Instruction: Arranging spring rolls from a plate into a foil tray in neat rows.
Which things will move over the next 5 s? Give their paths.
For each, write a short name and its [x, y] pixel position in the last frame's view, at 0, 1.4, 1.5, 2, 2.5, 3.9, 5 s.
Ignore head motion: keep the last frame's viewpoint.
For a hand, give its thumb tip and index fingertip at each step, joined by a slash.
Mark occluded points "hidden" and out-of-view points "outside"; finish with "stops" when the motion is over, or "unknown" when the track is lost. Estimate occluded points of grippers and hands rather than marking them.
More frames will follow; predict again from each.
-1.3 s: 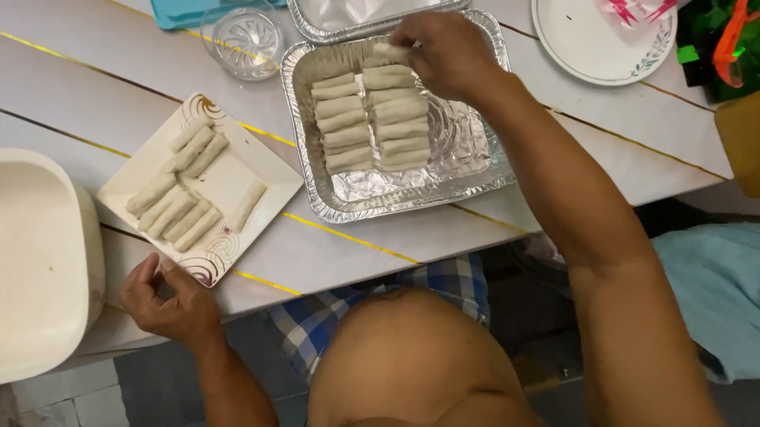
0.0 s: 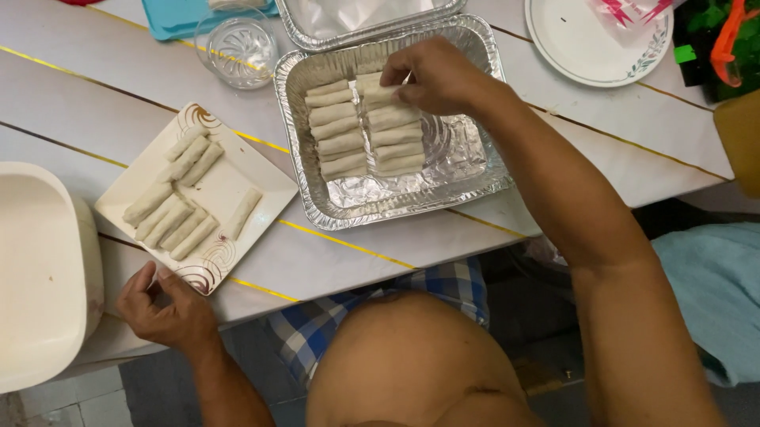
pale spring roll: [242, 213] [242, 213] [242, 213] [242, 213] [239, 221] [380, 100] [393, 100]
left hand: [157, 269]/[152, 264] [157, 270]/[152, 263] [156, 274]/[150, 265] [144, 279]/[135, 270] [144, 279]/[134, 272] [156, 274]/[147, 266] [165, 269]/[155, 263]
right hand: [398, 98]/[384, 86] [417, 75]/[400, 60] [415, 71]/[401, 58] [298, 126]/[283, 108] [237, 214]/[228, 211] [392, 105]/[388, 96] [436, 90]/[419, 71]

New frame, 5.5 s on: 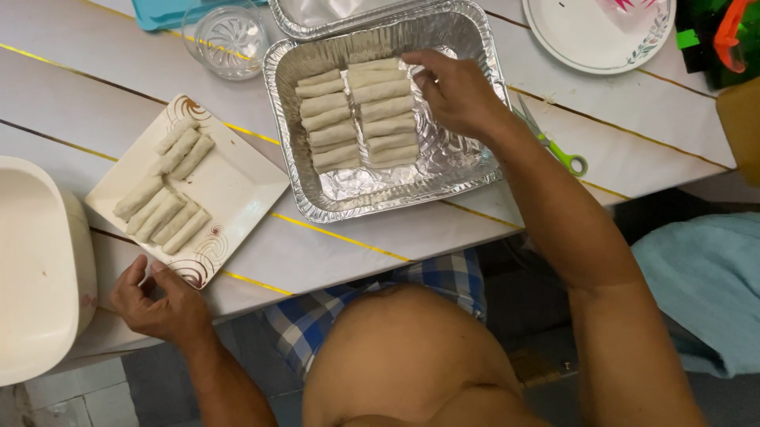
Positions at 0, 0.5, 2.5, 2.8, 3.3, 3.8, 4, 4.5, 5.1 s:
right hand: [422, 78]/[403, 59] [388, 75]/[392, 79] [619, 238]/[613, 234] [610, 237]/[603, 237] [665, 247]/[660, 234] [636, 246]/[645, 243] [593, 234]/[595, 234] [371, 238]/[374, 231] [320, 260]/[319, 256]

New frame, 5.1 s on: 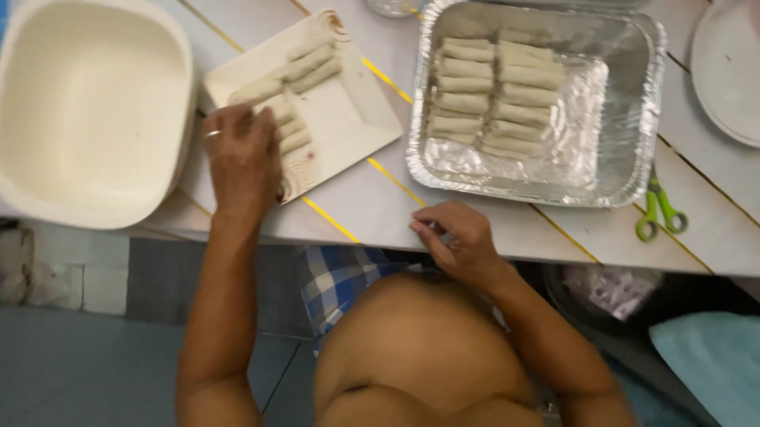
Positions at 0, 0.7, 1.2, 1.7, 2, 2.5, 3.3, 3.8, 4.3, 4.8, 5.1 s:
pale spring roll: [309, 50] [309, 50] [309, 50] [309, 50] [309, 50] [327, 43] [343, 26] [479, 123] [469, 123] [460, 120] [460, 120]
left hand: [273, 133]/[270, 115] [277, 135]/[274, 122] [255, 104]/[255, 86] [292, 75]/[294, 54] [282, 60]/[290, 39] [313, 49]/[313, 51] [353, 31]/[342, 30] [480, 119]/[475, 113] [462, 125]/[480, 98] [393, 130]/[379, 94] [389, 143]/[376, 119]
right hand: [414, 223]/[414, 218] [426, 236]/[422, 230] [424, 234]/[422, 227] [427, 231]/[427, 229] [425, 232]/[427, 230] [425, 233]/[428, 232] [430, 233]/[432, 231] [434, 233]/[435, 232] [438, 235]/[435, 234] [432, 234]/[429, 231] [429, 233]/[426, 232]

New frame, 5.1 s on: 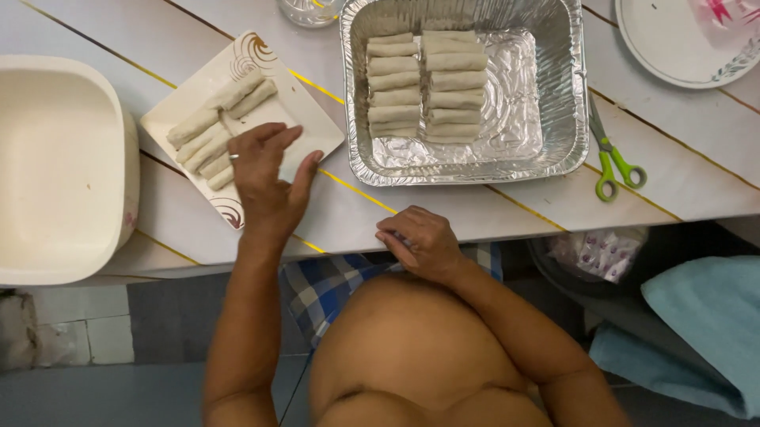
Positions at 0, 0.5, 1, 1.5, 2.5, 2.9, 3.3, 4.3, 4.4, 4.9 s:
pale spring roll: [242, 89] [242, 89] [242, 89] [249, 85] [373, 41] [399, 27] [404, 39] stops
left hand: [320, 151]/[299, 130] [229, 166]/[205, 151] [161, 123]/[143, 104] [246, 105]/[237, 90] [366, 47]/[357, 50] [371, 31]/[370, 34] [371, 27]/[380, 37] [376, 35]/[381, 43] [380, 37]/[378, 44] [377, 40]/[372, 45]

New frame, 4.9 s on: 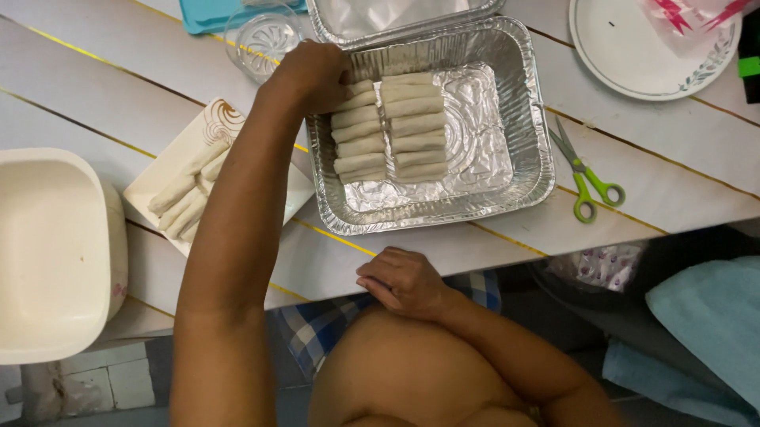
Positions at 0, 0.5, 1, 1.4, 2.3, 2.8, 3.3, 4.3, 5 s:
pale spring roll: [359, 88] [389, 70] [418, 78] [417, 80] [413, 75] stops
pale spring roll: [214, 168] [214, 168] [214, 168] [214, 168] [214, 168] [214, 168] [225, 156] [231, 153] [240, 167]
left hand: [333, 90]/[329, 95] [373, 76]/[371, 79] [392, 75]/[398, 81] [394, 76]/[402, 81] [354, 75]/[393, 50] [163, 162]/[157, 139] [209, 171]/[206, 154] [226, 165]/[221, 136] [237, 174]/[239, 166]

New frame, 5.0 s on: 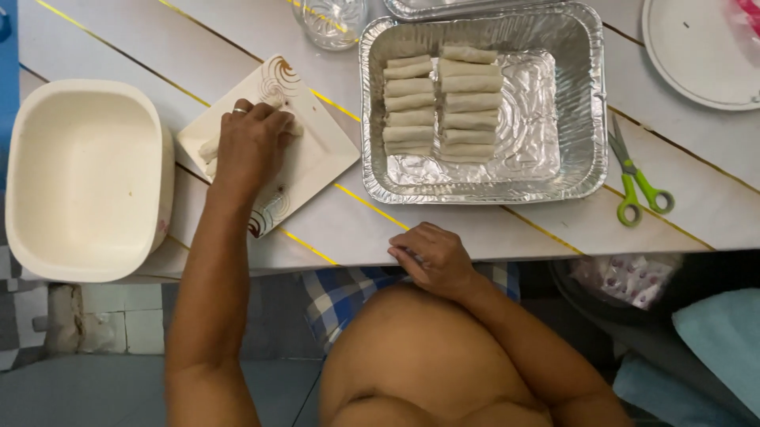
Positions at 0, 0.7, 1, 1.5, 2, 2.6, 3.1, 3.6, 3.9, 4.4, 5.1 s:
pale spring roll: [290, 127] [410, 108] [427, 110] [425, 109] [431, 104] [491, 95] [491, 93] [469, 93] stops
left hand: [286, 133]/[289, 126] [392, 112]/[392, 111] [414, 111]/[416, 109] [405, 113]/[417, 104] [417, 104]/[422, 102] [473, 91]/[480, 92] [479, 92]/[487, 81] [351, 72]/[355, 40] [191, 135]/[183, 107] [201, 153]/[208, 130] [206, 148]/[217, 155]

